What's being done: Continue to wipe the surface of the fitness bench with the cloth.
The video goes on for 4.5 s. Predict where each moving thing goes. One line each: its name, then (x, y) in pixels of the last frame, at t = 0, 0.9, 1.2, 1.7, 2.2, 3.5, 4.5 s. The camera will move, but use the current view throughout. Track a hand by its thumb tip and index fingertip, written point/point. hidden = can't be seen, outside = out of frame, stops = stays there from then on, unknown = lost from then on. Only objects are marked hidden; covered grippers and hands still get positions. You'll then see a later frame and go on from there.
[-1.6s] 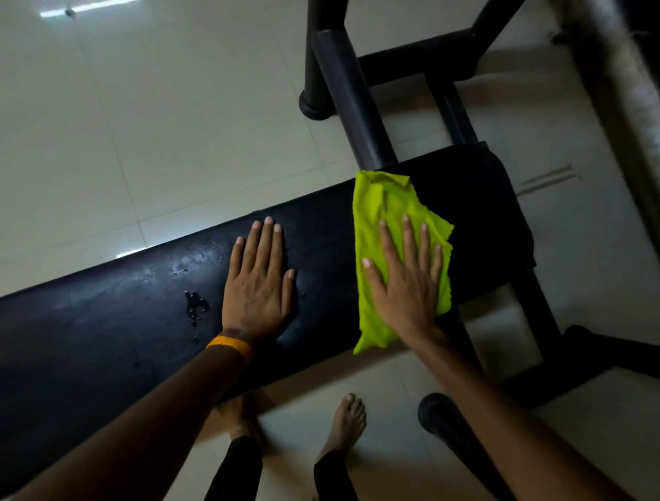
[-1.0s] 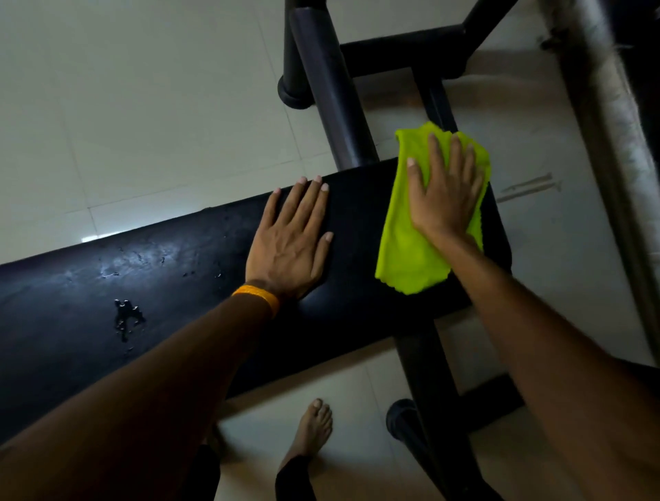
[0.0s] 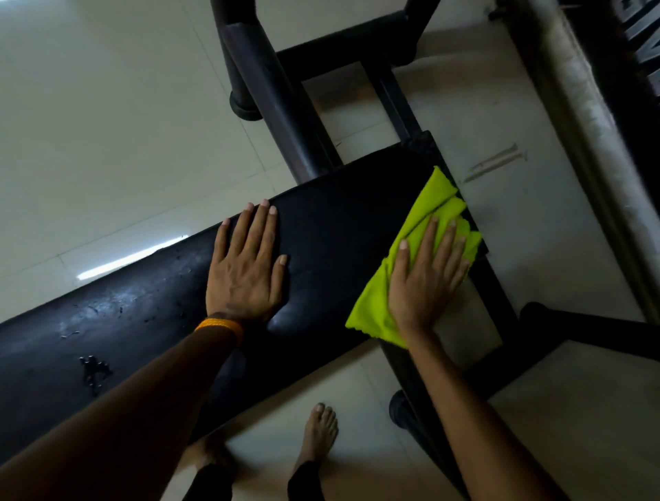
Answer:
lime green cloth: (415, 260) (377, 221) (367, 256) (338, 277) (281, 264) (172, 352) (148, 370)
left hand: (281, 253)/(267, 208) (280, 253)/(266, 208) (282, 254)/(267, 210) (253, 310)/(235, 265) (224, 331)/(201, 288) (39, 402)/outside (42, 400)/outside
right hand: (407, 244)/(437, 227) (343, 184)/(364, 151) (341, 255)/(353, 214) (295, 267)/(304, 228) (237, 252)/(244, 210) (129, 371)/(132, 326) (111, 385)/(110, 333)

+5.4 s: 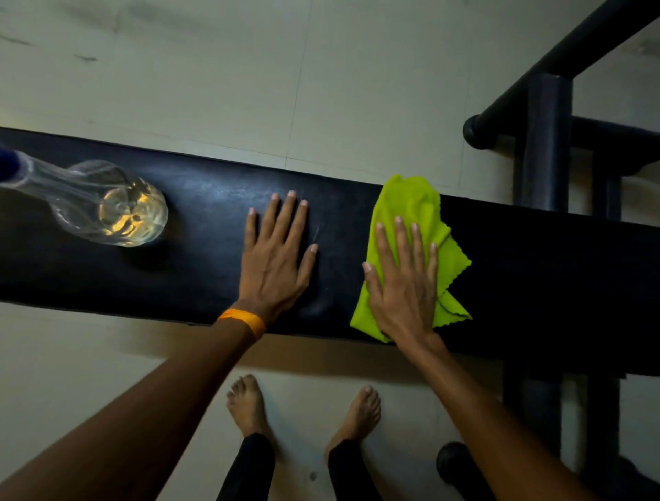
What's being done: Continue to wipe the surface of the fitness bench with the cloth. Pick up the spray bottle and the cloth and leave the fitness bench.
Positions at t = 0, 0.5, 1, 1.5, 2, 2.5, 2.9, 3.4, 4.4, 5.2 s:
lime green cloth: (408, 260) (356, 275) (347, 254) (385, 259) (355, 256) (330, 284) (287, 242) (243, 265) (264, 281) (301, 288)
clear spray bottle with white and blue nozzle: (82, 194) (82, 194) (82, 194) (82, 194) (82, 194) (82, 194) (82, 194) (82, 194) (82, 194) (108, 192)
left hand: (310, 243)/(297, 203) (272, 244)/(260, 200) (271, 243)/(260, 201) (269, 244)/(259, 200) (270, 243)/(260, 200) (230, 275)/(215, 231) (210, 280)/(196, 237) (145, 292)/(138, 259) (169, 304)/(166, 273) (60, 118)/(46, 100)
right hand: (371, 263)/(386, 226) (311, 294)/(324, 251) (311, 225)/(316, 188) (358, 254)/(357, 218) (309, 233)/(322, 199) (291, 287)/(313, 248) (244, 242)/(255, 201) (191, 274)/(190, 232) (227, 309)/(237, 263) (310, 252)/(316, 256)

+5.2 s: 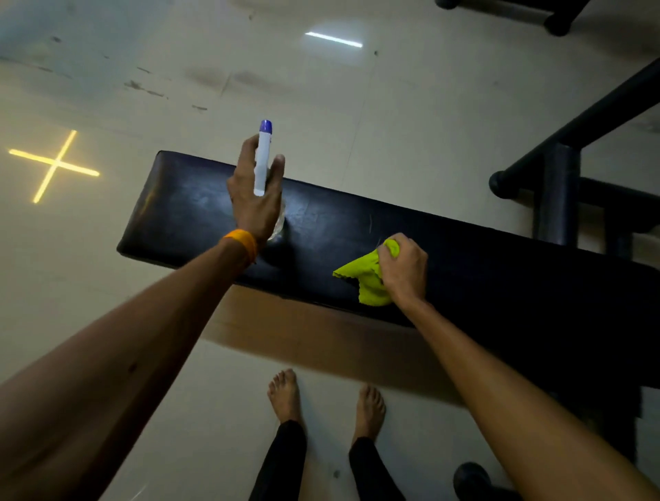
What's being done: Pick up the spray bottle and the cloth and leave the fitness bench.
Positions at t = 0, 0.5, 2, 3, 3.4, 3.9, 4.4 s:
lime green cloth: (371, 273) (565, 274) hidden hidden hidden hidden outside
clear spray bottle with white and blue nozzle: (265, 196) (433, 207) hidden hidden hidden hidden outside
left hand: (279, 154)/(266, 144) (515, 118)/(499, 112) unknown
right hand: (381, 248)/(384, 252) (559, 234)/(611, 249) unknown

